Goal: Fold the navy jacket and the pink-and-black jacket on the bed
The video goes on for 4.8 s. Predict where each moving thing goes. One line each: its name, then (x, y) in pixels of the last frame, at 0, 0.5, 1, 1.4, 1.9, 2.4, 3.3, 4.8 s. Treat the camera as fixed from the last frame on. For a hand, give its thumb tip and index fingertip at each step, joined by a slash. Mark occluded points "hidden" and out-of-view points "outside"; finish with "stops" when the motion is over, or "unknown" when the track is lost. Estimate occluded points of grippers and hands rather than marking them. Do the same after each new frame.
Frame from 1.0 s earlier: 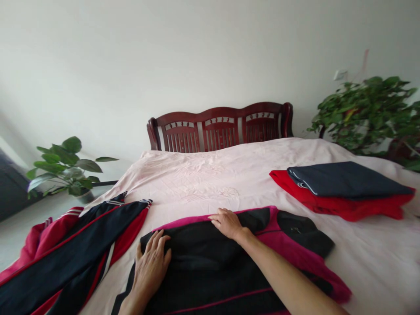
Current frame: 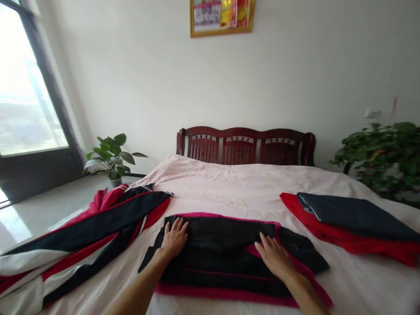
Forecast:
pink-and-black jacket: (226, 258) (226, 258) (226, 258) (226, 258) (226, 258) (226, 258) (226, 251) (214, 255)
left hand: (185, 233)/(189, 222) (177, 244)/(186, 230) (175, 238)/(181, 229) (174, 236)/(177, 229) (174, 237)/(177, 229) (152, 231)/(153, 226) (162, 228)/(165, 232) (154, 247)/(156, 235)
right hand: (257, 247)/(255, 237) (251, 268)/(248, 253) (250, 268)/(252, 251) (250, 267)/(251, 250) (284, 261)/(280, 254) (321, 270)/(320, 267) (312, 264)/(317, 264) unknown

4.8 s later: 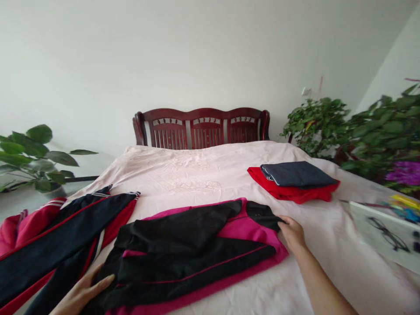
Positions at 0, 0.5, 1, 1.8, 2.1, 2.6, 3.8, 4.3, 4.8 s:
pink-and-black jacket: (194, 252) (198, 250) (208, 244) (227, 237) (229, 238) (228, 241) (201, 250) (230, 244) (233, 239)
left hand: (116, 272)/(120, 252) (116, 268)/(120, 256) (142, 248)/(141, 227) (212, 241)/(213, 229) (221, 273)/(224, 253) (186, 261)/(187, 247) (148, 248)/(150, 242) (205, 239)/(201, 220) (236, 265)/(241, 245)

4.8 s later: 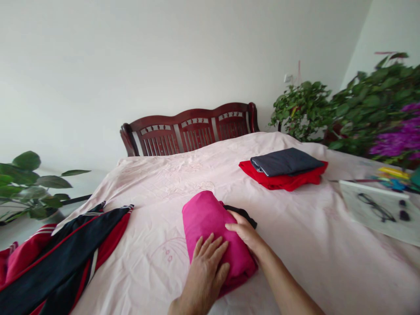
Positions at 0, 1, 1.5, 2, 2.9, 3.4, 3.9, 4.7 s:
pink-and-black jacket: (217, 241) (221, 246) (218, 244) (209, 226) (212, 231) (209, 228) stops
left hand: (228, 265)/(232, 243) (181, 262)/(188, 251) (165, 254)/(168, 250) (160, 257)/(160, 247) (201, 264)/(205, 245) (197, 245)/(198, 254) (196, 246)/(192, 255) (188, 241)/(187, 241)
right hand: (227, 226)/(223, 211) (223, 216)/(232, 206) (213, 213)/(216, 212) (208, 242)/(195, 231) (237, 264)/(226, 238) (237, 237)/(229, 232) (239, 235)/(237, 233) (229, 231)/(231, 235)

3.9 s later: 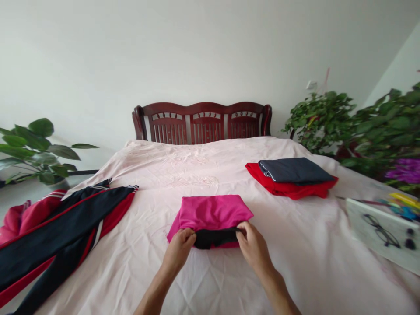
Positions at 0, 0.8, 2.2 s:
left hand: (197, 233)/(192, 242) (190, 227)/(188, 227) (196, 247)/(205, 228)
right hand: (240, 231)/(237, 229) (232, 226)/(232, 230) (230, 237)/(224, 220)

